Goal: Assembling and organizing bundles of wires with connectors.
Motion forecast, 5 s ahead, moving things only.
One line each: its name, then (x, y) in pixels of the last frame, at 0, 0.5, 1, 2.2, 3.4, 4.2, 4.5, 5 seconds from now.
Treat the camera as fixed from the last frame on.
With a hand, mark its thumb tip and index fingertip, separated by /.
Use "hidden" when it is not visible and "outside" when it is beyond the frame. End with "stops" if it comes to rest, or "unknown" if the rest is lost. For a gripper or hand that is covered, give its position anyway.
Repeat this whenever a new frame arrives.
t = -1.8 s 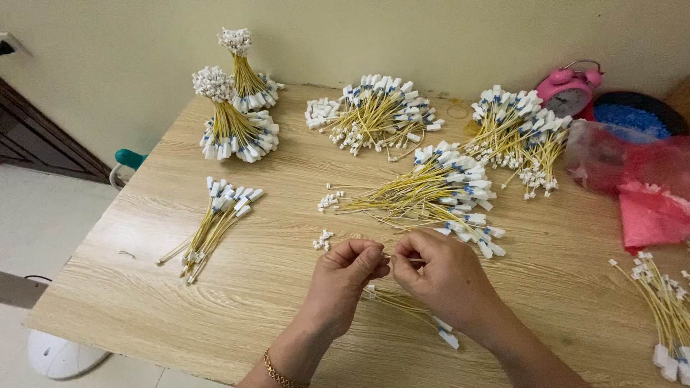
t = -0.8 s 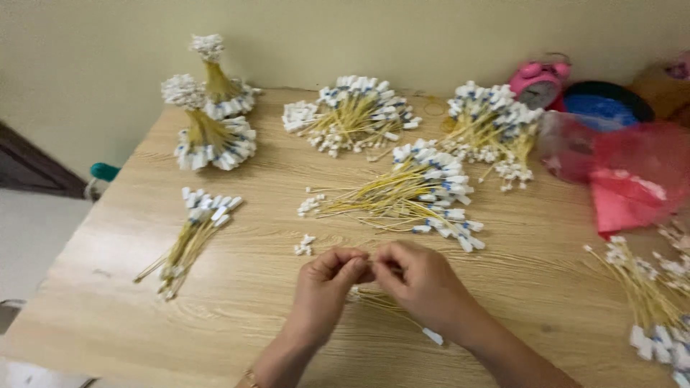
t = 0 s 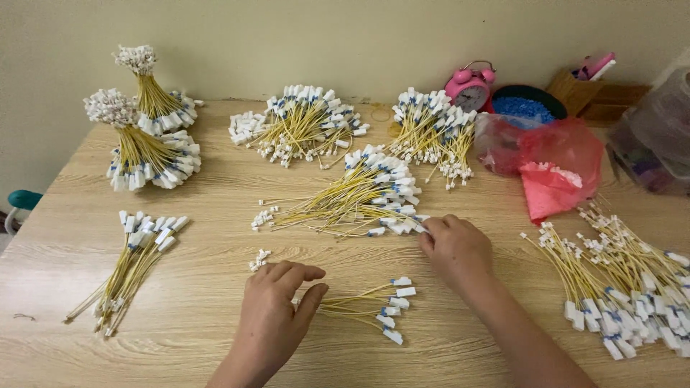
yellow wire with white and blue connector: (388, 217) (377, 222) (349, 238) (332, 260) stops
left hand: (322, 287)/(318, 276) (332, 286)/(328, 265) (342, 257)/(333, 226) (287, 263)/(304, 261) (299, 272)/(306, 273) stops
right hand: (423, 235)/(427, 228) (429, 224)/(431, 213) (381, 256)/(384, 242) (325, 267)/(327, 267) (320, 266)/(321, 268) (316, 270)/(318, 274) (319, 265)/(322, 272) (319, 264)/(322, 268)

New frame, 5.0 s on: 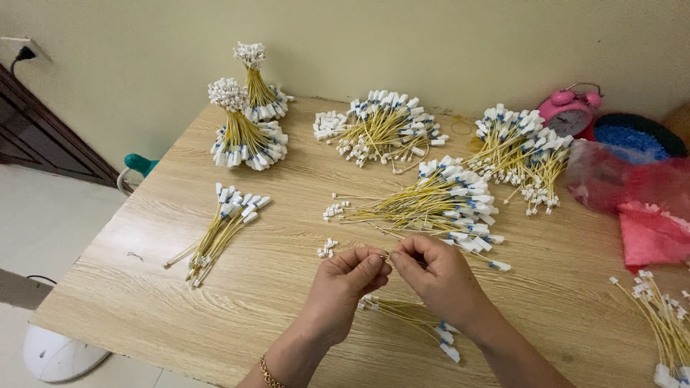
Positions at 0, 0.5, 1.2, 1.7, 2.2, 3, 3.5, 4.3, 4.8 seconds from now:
yellow wire with white and blue connector: (408, 257) (407, 262) (418, 262) stops
left hand: (376, 257)/(383, 260) (373, 254)/(379, 262) (318, 260)/(317, 253) (341, 243)/(333, 241) (358, 241)/(369, 236) (371, 251)/(378, 259) (372, 250)/(382, 257) (374, 251)/(381, 258) (375, 257)/(386, 256)

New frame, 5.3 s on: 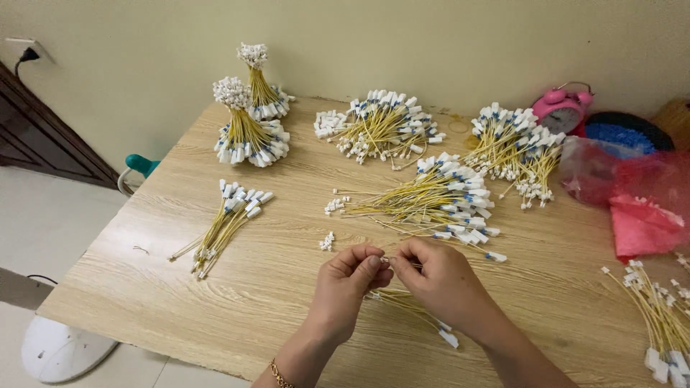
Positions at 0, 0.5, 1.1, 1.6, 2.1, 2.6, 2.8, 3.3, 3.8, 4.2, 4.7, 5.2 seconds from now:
yellow wire with white and blue connector: (414, 265) (410, 273) (417, 285) (420, 283) (425, 293) hidden hidden hidden hidden hidden hidden hidden
yellow wire with white and blue connector: (464, 244) (464, 244) (464, 244) (464, 244) (469, 240) (427, 281) (413, 280) (384, 265) (387, 259) stops
small white plastic connector: (384, 260) (381, 270) (387, 279) hidden hidden hidden hidden hidden hidden hidden hidden hidden
left hand: (374, 259)/(381, 256) (371, 269)/(378, 265) (376, 278)/(384, 274) (382, 274)/(389, 271) (371, 277)/(369, 269) (442, 290)/(438, 259) (403, 287)/(404, 282) (366, 270)/(369, 273) (355, 264)/(364, 263) stops
right hand: (394, 261)/(399, 263) (389, 273)/(396, 277) (399, 283)/(402, 285) (397, 278)/(402, 281) (493, 259)/(499, 242) (453, 291)/(456, 277) (447, 285)/(448, 267) (373, 274)/(375, 264) (384, 259)/(386, 260) (377, 264)/(376, 262) stops

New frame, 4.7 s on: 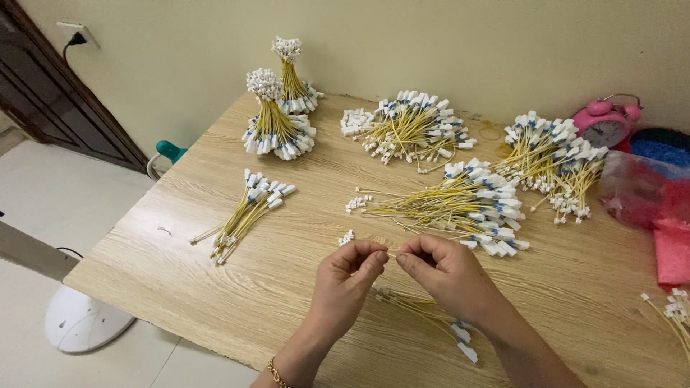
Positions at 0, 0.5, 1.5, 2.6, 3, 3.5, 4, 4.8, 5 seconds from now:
yellow wire with white and blue connector: (410, 255) (410, 256) (414, 259) (435, 255) (436, 259) (434, 257) (430, 261) stops
left hand: (381, 255)/(386, 253) (380, 258)/(385, 257) (377, 256)/(387, 259) (327, 226)/(327, 223) (357, 233)/(341, 231) (372, 244)/(374, 244) (379, 255)/(389, 251) stops
right hand: (401, 258)/(401, 263) (401, 259)/(399, 263) (401, 259)/(402, 265) (415, 257)/(419, 262) (414, 255)/(418, 261) (411, 255)/(415, 262) stops

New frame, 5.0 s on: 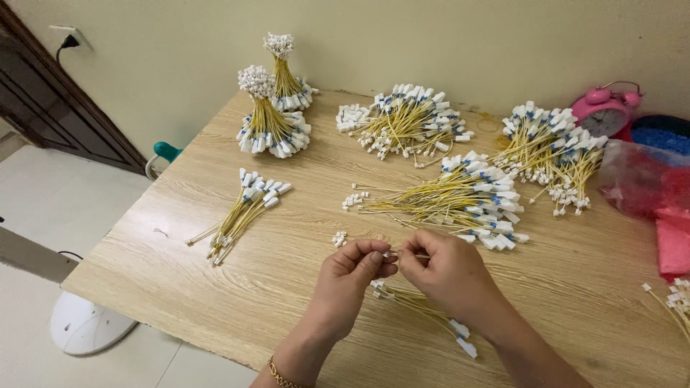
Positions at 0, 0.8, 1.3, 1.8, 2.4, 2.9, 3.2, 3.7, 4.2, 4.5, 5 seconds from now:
yellow wire with white and blue connector: (422, 257) (408, 258) (434, 292) hidden hidden hidden hidden hidden hidden hidden hidden
yellow wire with white and blue connector: hidden hidden (430, 229) (409, 257) (399, 249) (398, 244) (406, 247) (411, 247) (413, 250) stops
left hand: (378, 254)/(386, 250) (378, 260)/(387, 256) (381, 277)/(383, 267) (436, 261)/(426, 230) (378, 256)/(382, 258) (370, 246)/(380, 247) (373, 248)/(380, 248) (372, 246)/(380, 246) (371, 242)/(378, 247) (369, 245)/(379, 252) (371, 247)/(379, 246)
right hand: (401, 258)/(407, 260) (409, 261)/(412, 264) (462, 246)/(470, 234) (454, 253)/(449, 246) (426, 245)/(424, 231) (407, 248)/(410, 249) (398, 251)/(397, 244) (393, 247)/(395, 250) stops

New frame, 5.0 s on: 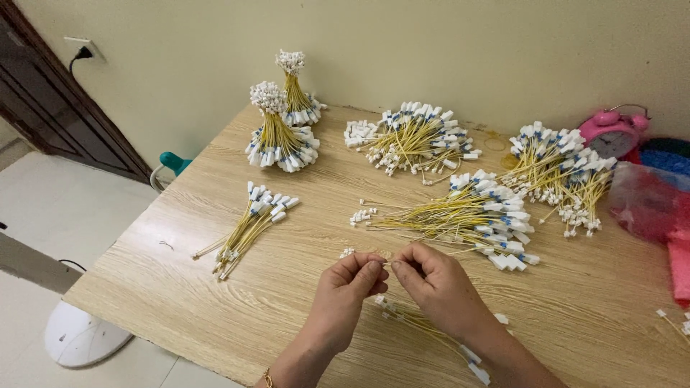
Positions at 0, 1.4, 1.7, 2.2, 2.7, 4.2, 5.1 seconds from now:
left hand: (376, 264)/(384, 262) (375, 260)/(384, 267) (376, 263)/(384, 267) (374, 261)/(382, 268) (334, 261)/(335, 257) (375, 271)/(380, 266) (377, 269)/(384, 263)

